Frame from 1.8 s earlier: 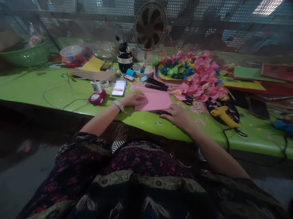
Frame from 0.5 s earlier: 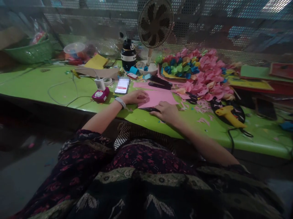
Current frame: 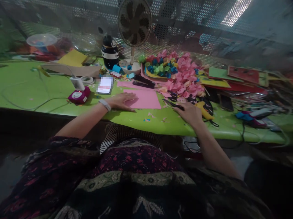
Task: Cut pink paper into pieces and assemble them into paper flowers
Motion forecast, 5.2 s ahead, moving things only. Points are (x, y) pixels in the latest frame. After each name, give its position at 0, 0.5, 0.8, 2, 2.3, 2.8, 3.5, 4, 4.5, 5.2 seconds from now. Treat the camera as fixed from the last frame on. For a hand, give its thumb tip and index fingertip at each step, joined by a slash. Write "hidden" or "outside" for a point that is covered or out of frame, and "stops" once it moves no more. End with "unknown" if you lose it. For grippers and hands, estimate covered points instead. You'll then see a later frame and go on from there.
pink paper sheet: (143, 99) (142, 101) (142, 98) (142, 99) (142, 98) (141, 103) (142, 98) (137, 102) (143, 100) (143, 100)
yellow and black utility knife: (179, 108) (188, 113) stops
left hand: (132, 112)/(138, 97) (132, 111)/(138, 98) (132, 107)/(137, 100) (132, 109)/(136, 101) (133, 103)/(136, 101) (131, 101)/(132, 101) (121, 77)/(131, 89) (130, 90)/(132, 90) (131, 90)/(134, 87) (132, 92)/(131, 80)
right hand: (174, 107)/(176, 106) (152, 110)/(150, 104) (154, 106)/(152, 103) (152, 108)/(150, 107) (153, 104)/(151, 104) (152, 104)/(152, 105) (154, 99)/(152, 99) (150, 109)/(147, 109) (155, 96)/(154, 96) (156, 94)/(159, 97)

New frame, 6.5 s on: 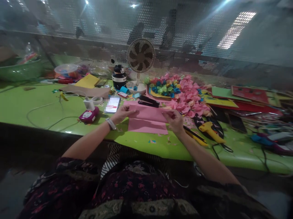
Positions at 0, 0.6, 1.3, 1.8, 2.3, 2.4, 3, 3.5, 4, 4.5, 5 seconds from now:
left hand: (138, 111)/(136, 111) (138, 111)/(136, 110) (137, 115)/(135, 114) (134, 117)/(128, 116) unknown
right hand: (163, 113)/(165, 114) (165, 111)/(168, 106) (157, 114)/(162, 116) (156, 118)/(157, 119) (156, 118)/(155, 115) (156, 118)/(153, 119) (144, 117)/(148, 116) (155, 118)/(157, 116) (158, 120)/(160, 118) (136, 125)/(145, 125) (158, 129)/(169, 130)

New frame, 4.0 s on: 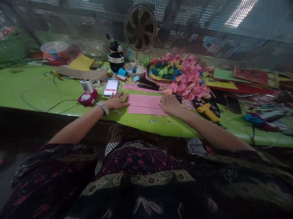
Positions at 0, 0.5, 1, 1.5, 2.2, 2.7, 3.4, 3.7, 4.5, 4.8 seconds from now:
yellow and black utility knife: (193, 115) (193, 115) (193, 115) (191, 112) (183, 113) (182, 113) (180, 111) (180, 111) (177, 114) (175, 113)
left hand: (130, 104)/(127, 94) (130, 104)/(128, 96) (129, 104)/(127, 95) (141, 102)/(138, 91) (146, 107)/(146, 98) (145, 107)/(146, 100) (147, 108)/(151, 103) (149, 112)/(152, 105) (149, 113)/(152, 105) unknown
right hand: (159, 103)/(160, 101) (136, 108)/(145, 108) (158, 111)/(169, 112) (183, 111)/(184, 110) (181, 115)/(179, 112) (178, 115)/(176, 112) (174, 113)/(172, 110) (174, 114)/(171, 110) (174, 116)/(169, 112) (171, 115)/(165, 111)

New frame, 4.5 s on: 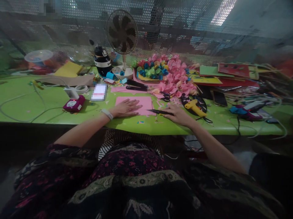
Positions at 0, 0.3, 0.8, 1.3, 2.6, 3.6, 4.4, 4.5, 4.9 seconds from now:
yellow and black utility knife: (163, 113) (161, 112) (158, 113) (161, 108) (152, 109) (147, 109) (140, 108) (140, 108) (138, 107)
right hand: (163, 114)/(158, 110) (159, 113)/(154, 111) (156, 114)/(151, 112) (159, 110)/(155, 106) (151, 111)/(147, 108) (145, 111)/(143, 108) (140, 110)/(136, 107) (140, 110)/(136, 107) (136, 109)/(133, 106)

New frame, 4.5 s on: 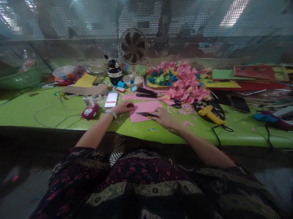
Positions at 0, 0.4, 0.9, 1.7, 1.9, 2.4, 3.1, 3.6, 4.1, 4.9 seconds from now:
yellow and black utility knife: (151, 116) (148, 115) (146, 115) (150, 101) (166, 105) (161, 106) hidden hidden (182, 114) (182, 114)
pink paper strip: hidden hidden hidden hidden hidden hidden (147, 106) (147, 104) (142, 94) (140, 97)
left hand: (134, 109)/(134, 109) (134, 109)/(134, 108) (134, 109)/(134, 109) (135, 111)/(134, 107) (136, 113)/(134, 106) (136, 113)/(133, 107) (137, 113)/(136, 107) (136, 107)/(134, 96) (127, 92)/(128, 97) (139, 92)/(136, 93)
right hand: (150, 117)/(146, 114) (147, 116)/(143, 114) (145, 117)/(141, 115) (150, 104)/(146, 100) (164, 106)/(161, 104) (161, 108)/(157, 106) (156, 110)/(159, 105) (158, 104)/(160, 105) (152, 100)/(156, 100) (153, 106)/(148, 96)

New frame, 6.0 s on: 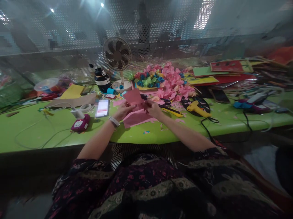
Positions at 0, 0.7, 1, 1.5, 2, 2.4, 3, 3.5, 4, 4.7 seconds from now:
left hand: (137, 105)/(133, 104) (139, 107)/(134, 108) (140, 109)/(136, 109) (138, 108)/(137, 103) (139, 110)/(138, 103) (141, 112)/(139, 106) (141, 112)/(140, 106) (141, 112)/(140, 105) (140, 110)/(137, 105) (140, 110)/(136, 107)

